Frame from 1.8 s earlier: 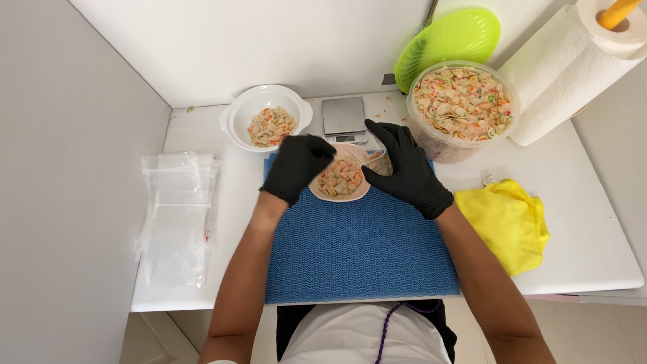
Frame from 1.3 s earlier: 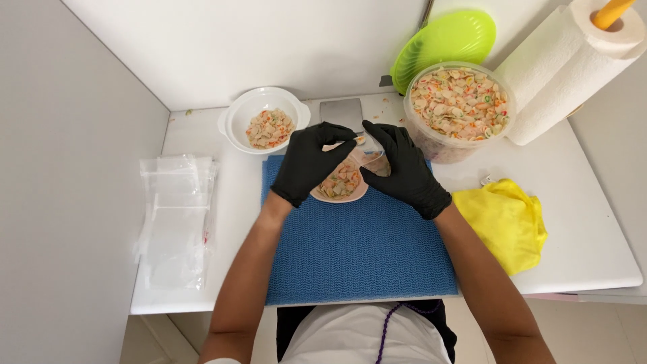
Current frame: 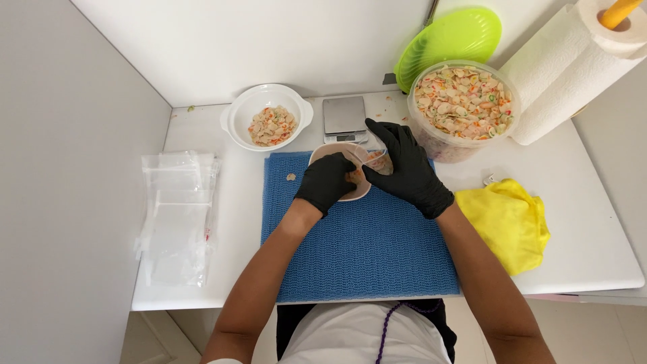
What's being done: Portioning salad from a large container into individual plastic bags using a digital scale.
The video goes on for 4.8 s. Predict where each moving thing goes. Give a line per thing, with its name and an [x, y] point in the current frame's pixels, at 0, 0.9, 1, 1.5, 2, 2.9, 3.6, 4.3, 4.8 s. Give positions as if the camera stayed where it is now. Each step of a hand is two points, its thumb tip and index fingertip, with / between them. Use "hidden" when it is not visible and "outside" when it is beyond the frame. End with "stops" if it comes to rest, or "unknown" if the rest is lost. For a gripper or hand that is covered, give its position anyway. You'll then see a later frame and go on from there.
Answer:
left hand: [352, 184]/[349, 171] [335, 152]/[332, 144] [342, 140]/[340, 132] [341, 167]/[337, 154] [340, 168]/[340, 165] [340, 160]/[338, 146] [339, 142]/[342, 134] [349, 182]/[349, 171] [335, 152]/[332, 148]

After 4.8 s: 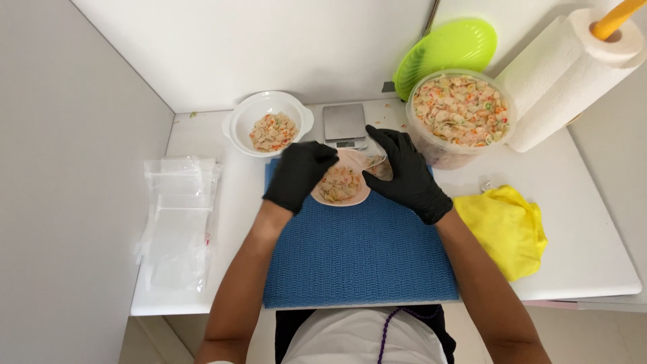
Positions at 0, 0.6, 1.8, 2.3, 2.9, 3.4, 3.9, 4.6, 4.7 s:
clear plastic zip bag with salad pieces: [374, 160] [385, 158] [422, 140] [411, 153] [405, 156] [399, 156] [403, 150] [389, 151] [389, 151]
left hand: [335, 158]/[332, 154] [341, 137]/[333, 108] [355, 162]/[329, 100] [332, 151]/[317, 118] [330, 150]/[317, 119] [328, 150]/[315, 118] [325, 148]/[313, 117] [337, 191]/[341, 183] [337, 188]/[341, 182]
right hand: [366, 178]/[370, 128] [372, 170]/[384, 123] [413, 141]/[430, 101] [405, 154]/[433, 103] [400, 152]/[413, 113] [388, 158]/[404, 120] [390, 158]/[405, 116] [370, 170]/[387, 116] [368, 169]/[386, 117]

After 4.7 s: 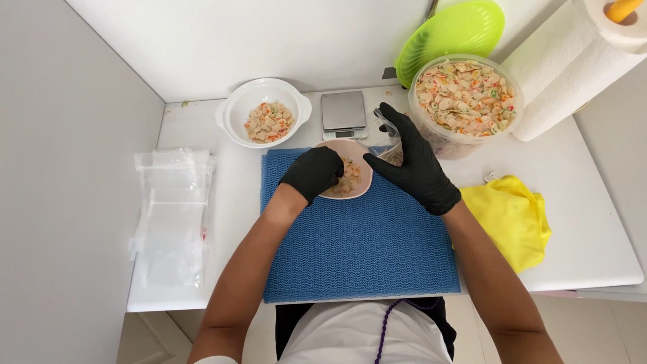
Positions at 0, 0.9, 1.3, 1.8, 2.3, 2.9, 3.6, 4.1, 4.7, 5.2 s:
clear plastic zip bag with salad pieces: [388, 142] [383, 148] [382, 149] [383, 148] [381, 149] [376, 152] stops
left hand: [335, 180]/[339, 173] [335, 175]/[337, 167] [348, 145]/[351, 131] [346, 182]/[346, 167] [337, 161]/[333, 159] [353, 150]/[356, 139] [343, 176]/[345, 171] [341, 139]/[341, 129] [347, 174]/[343, 163] [338, 157]/[336, 155]
right hand: [367, 161]/[385, 106] [368, 167]/[378, 112] [368, 169]/[377, 113] [369, 165]/[380, 111] [366, 167]/[375, 113] [363, 171]/[367, 117] [366, 170]/[372, 115] [362, 171]/[368, 115] stops

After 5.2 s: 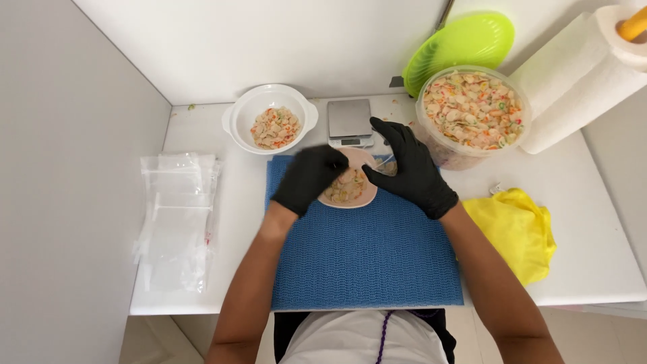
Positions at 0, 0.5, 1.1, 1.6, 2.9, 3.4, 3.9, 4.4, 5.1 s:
left hand: [344, 163]/[342, 161] [337, 142]/[339, 125] [339, 170]/[343, 165] [336, 135]/[336, 111] [351, 179]/[348, 169] [343, 146]/[345, 136] [344, 171]/[345, 158] [339, 160]/[343, 153] [343, 182]/[343, 171]

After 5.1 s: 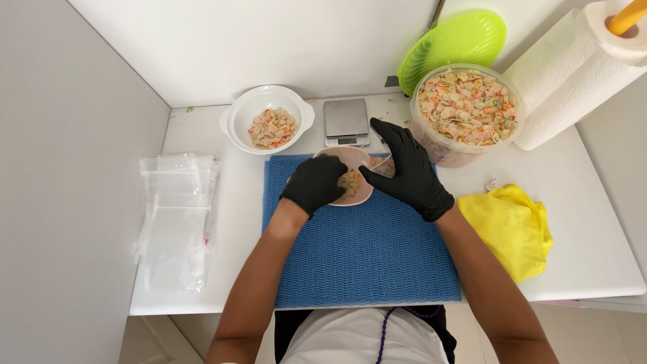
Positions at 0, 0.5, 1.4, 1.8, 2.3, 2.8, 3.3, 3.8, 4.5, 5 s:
left hand: [341, 183]/[340, 172] [346, 190]/[342, 176] [342, 165]/[342, 162] [351, 151]/[350, 121] [342, 179]/[345, 173] [355, 157]/[364, 142] [347, 186]/[341, 175] [337, 159]/[337, 151] [355, 151]/[359, 139] [357, 152]/[365, 132]

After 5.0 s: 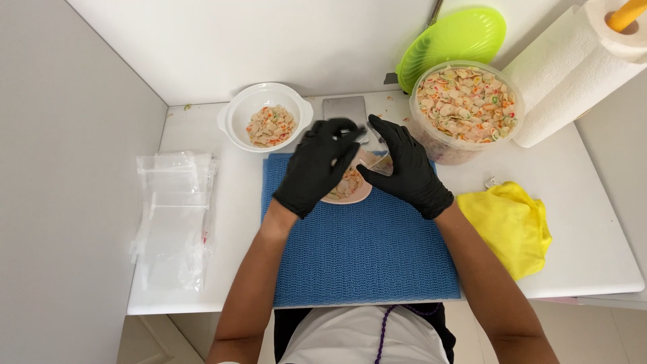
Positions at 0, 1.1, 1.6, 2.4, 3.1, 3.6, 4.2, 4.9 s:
left hand: [356, 149]/[364, 128] [338, 139]/[338, 122] [364, 152]/[366, 135] [341, 175]/[345, 168] [323, 130]/[326, 111] [345, 176]/[344, 175] [336, 136]/[333, 116] [342, 173]/[345, 165]

